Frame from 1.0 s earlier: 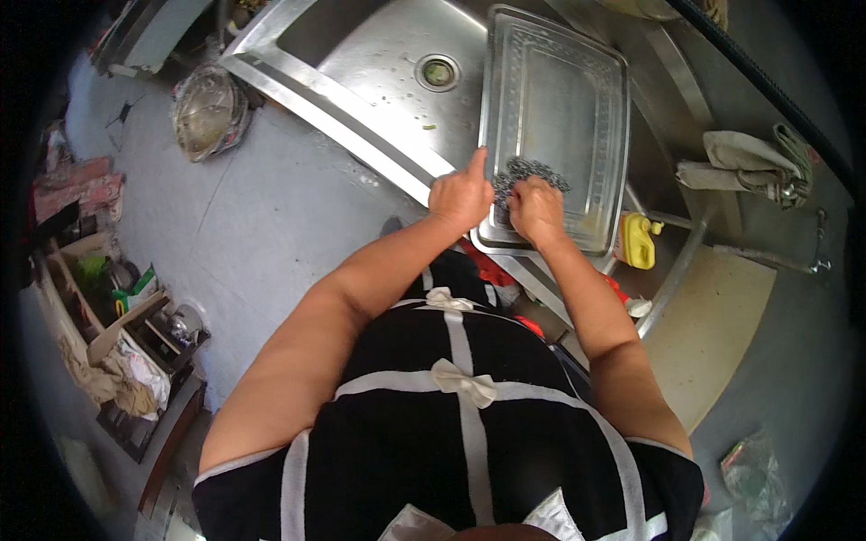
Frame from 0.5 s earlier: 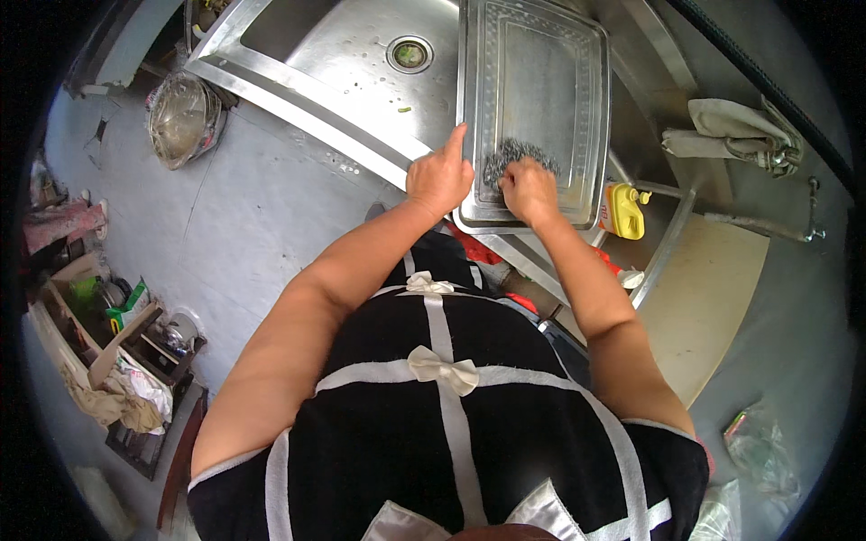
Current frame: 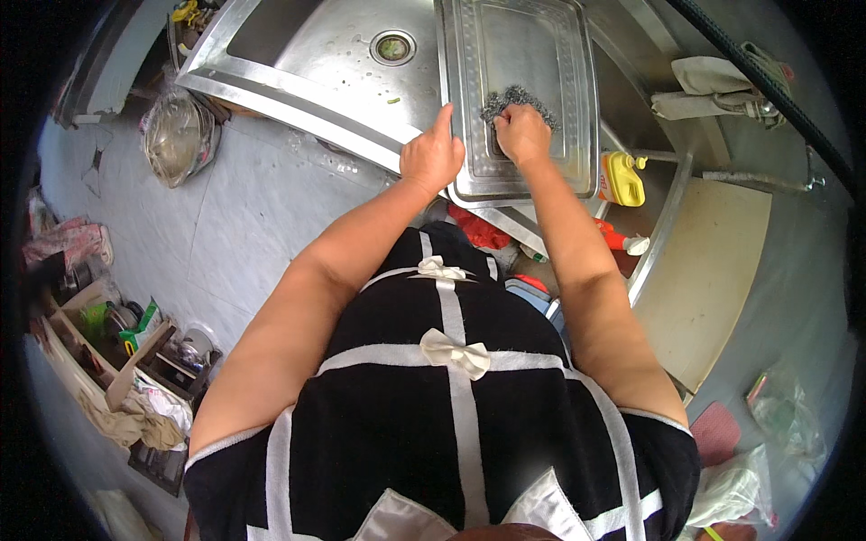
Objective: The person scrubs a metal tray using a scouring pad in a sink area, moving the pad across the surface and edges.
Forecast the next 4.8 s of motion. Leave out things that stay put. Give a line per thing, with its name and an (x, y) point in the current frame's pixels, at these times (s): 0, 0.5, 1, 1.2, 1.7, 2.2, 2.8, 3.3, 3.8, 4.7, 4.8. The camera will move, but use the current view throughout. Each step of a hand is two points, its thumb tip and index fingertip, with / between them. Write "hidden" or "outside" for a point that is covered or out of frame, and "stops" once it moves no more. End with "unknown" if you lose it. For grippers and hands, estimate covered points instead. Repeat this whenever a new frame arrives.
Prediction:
steel wool scouring pad: (516, 114) (491, 149) (479, 147) (475, 150) (486, 149) (479, 142) (479, 138) (470, 157) (512, 167) (486, 160) (468, 156)
left hand: (454, 142)/(446, 107) (447, 135)/(428, 101) (434, 123)/(417, 98) (430, 117)/(420, 104) (441, 123)/(433, 113) (436, 120)/(432, 115) (445, 124)/(442, 116) (441, 121)/(442, 118) (441, 121)/(429, 104) (430, 114)/(414, 90) (427, 114)/(411, 90)
right hand: (498, 118)/(506, 118) (474, 173)/(477, 166) (464, 173)/(466, 167) (458, 176)/(461, 169) (468, 169)/(473, 163) (461, 161)/(458, 156) (464, 160)/(457, 155) (459, 179)/(453, 174) (502, 182)/(497, 179) (471, 176)/(466, 174) (456, 176)/(452, 173)

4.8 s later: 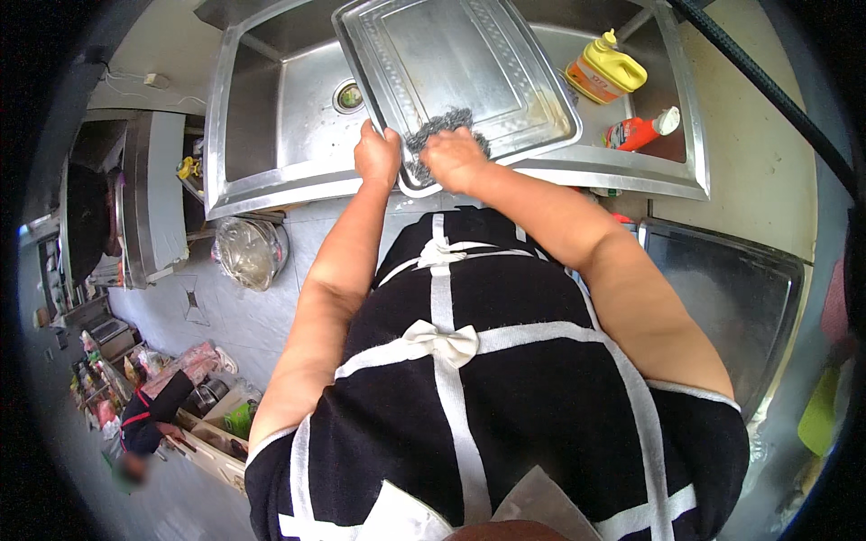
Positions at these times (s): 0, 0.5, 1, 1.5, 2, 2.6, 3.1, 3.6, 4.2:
rectangular metal tray: (453, 74) (427, 75) (427, 79) (426, 75) (438, 80) (435, 79) (432, 72) (428, 72) (422, 74)
steel wool scouring pad: (444, 139) (485, 114) (497, 74) (488, 88) (488, 113) (423, 90) (393, 97) (395, 93) (410, 106)
left hand: (391, 129)/(370, 120) (348, 125)/(332, 116) (361, 167)/(353, 165) (392, 166)/(361, 163) (362, 153)/(330, 154) (362, 139)/(336, 144) (366, 137)/(341, 142) (368, 134)/(341, 138) (373, 134)/(348, 136)
right hand: (443, 162)/(442, 161) (496, 133)/(485, 111) (504, 72)/(498, 75) (496, 92)/(492, 91) (493, 119)/(490, 122) (423, 113)/(431, 82) (398, 119)/(396, 110) (399, 113)/(401, 109) (412, 119)/(414, 119)

